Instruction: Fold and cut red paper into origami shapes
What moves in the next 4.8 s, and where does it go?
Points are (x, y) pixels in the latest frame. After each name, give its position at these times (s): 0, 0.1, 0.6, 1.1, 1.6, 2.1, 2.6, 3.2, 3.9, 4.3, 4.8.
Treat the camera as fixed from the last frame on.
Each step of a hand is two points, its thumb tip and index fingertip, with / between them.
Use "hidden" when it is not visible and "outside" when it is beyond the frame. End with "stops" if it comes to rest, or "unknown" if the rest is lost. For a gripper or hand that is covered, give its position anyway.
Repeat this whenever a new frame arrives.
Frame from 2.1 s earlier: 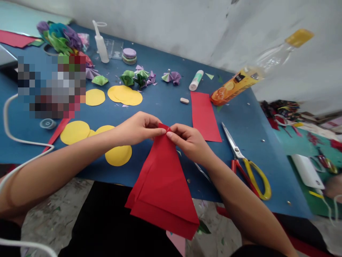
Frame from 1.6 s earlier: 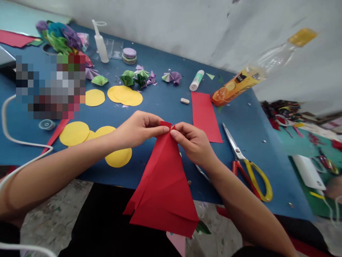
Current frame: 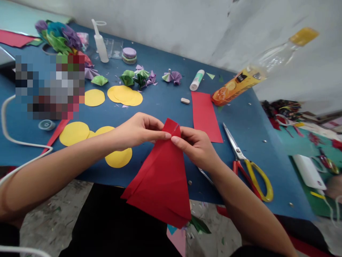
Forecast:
folded red paper sheet: (162, 180) (162, 180) (161, 179) (163, 181) (160, 175) (161, 179) (159, 176) (159, 175) (160, 170) (159, 173) (167, 163)
short red paper strip: hidden hidden hidden hidden hidden hidden hidden hidden hidden (185, 111) (171, 110)
left hand: (178, 135)/(166, 138) (177, 136)/(165, 140) (176, 138)/(168, 138) (176, 137)/(166, 141) (174, 139)/(170, 139) (177, 135)/(168, 137) (175, 135)/(170, 138) (175, 135)/(172, 138) (174, 134)/(171, 137) (176, 131)/(170, 134) (169, 124)/(158, 133)
right hand: (170, 136)/(170, 143) (170, 136)/(171, 144) (171, 137)/(168, 140) (171, 138)/(167, 143) (170, 139)/(165, 140) (173, 136)/(168, 139) (172, 137)/(170, 142) (170, 139)/(167, 140) (170, 139)/(167, 136) (173, 135)/(171, 138) (172, 125)/(168, 121)

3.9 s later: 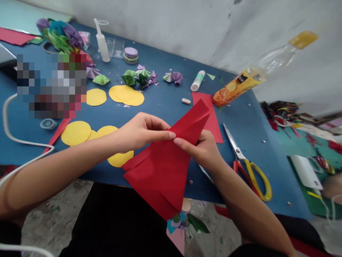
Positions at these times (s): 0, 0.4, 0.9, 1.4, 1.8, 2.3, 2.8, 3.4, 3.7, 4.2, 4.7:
folded red paper sheet: (163, 169) (162, 172) (169, 163) (170, 164) (171, 161) (174, 150) (174, 138) (175, 128) (177, 123) (180, 119) (183, 115)
short red paper strip: hidden (188, 111) (174, 110) (171, 109) (168, 107) (178, 100) (155, 82) (145, 101) (138, 92) (131, 99) hidden
left hand: (177, 134)/(173, 137) (179, 131)/(173, 134) (172, 124)/(160, 133) (165, 120)/(155, 132) (163, 117)/(153, 130) (166, 120)/(153, 131) (153, 103)/(146, 118) (161, 104)/(141, 122) (158, 97)/(138, 118) (156, 90)/(138, 115) (152, 98)/(140, 112)
right hand: (173, 139)/(169, 136) (176, 135)/(173, 138) (175, 125)/(171, 121) (175, 121)/(169, 125) (179, 118)/(174, 126) (186, 114)/(184, 122) (187, 112)/(188, 128) (187, 114)/(184, 121) (189, 113)/(186, 123) (191, 114)/(186, 123) (203, 108)/(194, 118)

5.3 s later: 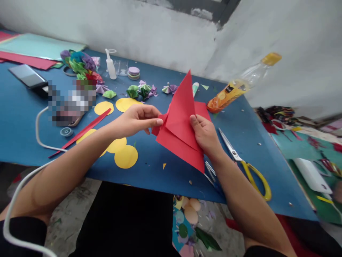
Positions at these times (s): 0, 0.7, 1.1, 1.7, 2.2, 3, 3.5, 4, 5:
folded red paper sheet: (180, 125) (177, 141) (169, 146) (141, 188) (142, 189) (137, 191) (130, 184) (127, 183) (121, 182)
scissors with red and yellow handles: (242, 162) (242, 166) (243, 168) outside outside outside outside outside outside
left hand: (164, 122)/(161, 123) (164, 128)/(160, 132) (156, 143)/(152, 144) (119, 204)/(121, 205) (124, 207)/(119, 215) (123, 217)/(119, 227) (119, 211)/(118, 218) (113, 208)/(111, 219) (108, 207)/(101, 220)
right hand: (191, 114)/(186, 124) (229, 172)/(233, 166) (242, 176)/(244, 173) outside outside unknown

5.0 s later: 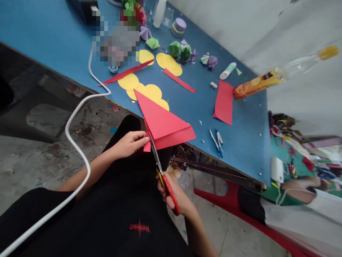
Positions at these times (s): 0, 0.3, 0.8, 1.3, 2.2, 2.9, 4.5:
folded red paper sheet: (162, 124) (162, 124) (162, 125) (162, 124) (162, 127) (162, 126) (284, 33)
scissors with red and yellow handles: (161, 174) (161, 173) (160, 172) (159, 172) (155, 164) (155, 160) (189, 185)
left hand: (150, 138)/(143, 145) (150, 138)/(142, 145) (149, 138)/(142, 146) (148, 138)/(140, 145) (148, 140)/(142, 147) (147, 142)/(140, 148) (176, 90)/(188, 81)
right hand: (157, 189)/(155, 179) (157, 189)/(154, 178) (155, 187)/(154, 178) (161, 190)/(154, 178) (151, 178)/(150, 170) (158, 177)/(152, 165) (210, 218)/(175, 189)

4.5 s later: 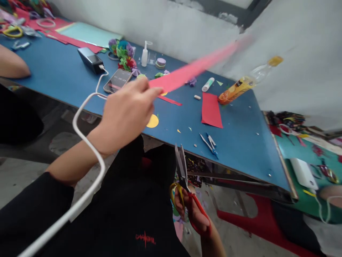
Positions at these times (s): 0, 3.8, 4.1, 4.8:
folded red paper sheet: (195, 69) (159, 127) (169, 124) (153, 133)
left hand: (148, 106)/(157, 99) (145, 136)/(152, 131) (149, 126)/(147, 124) (151, 138)/(149, 137)

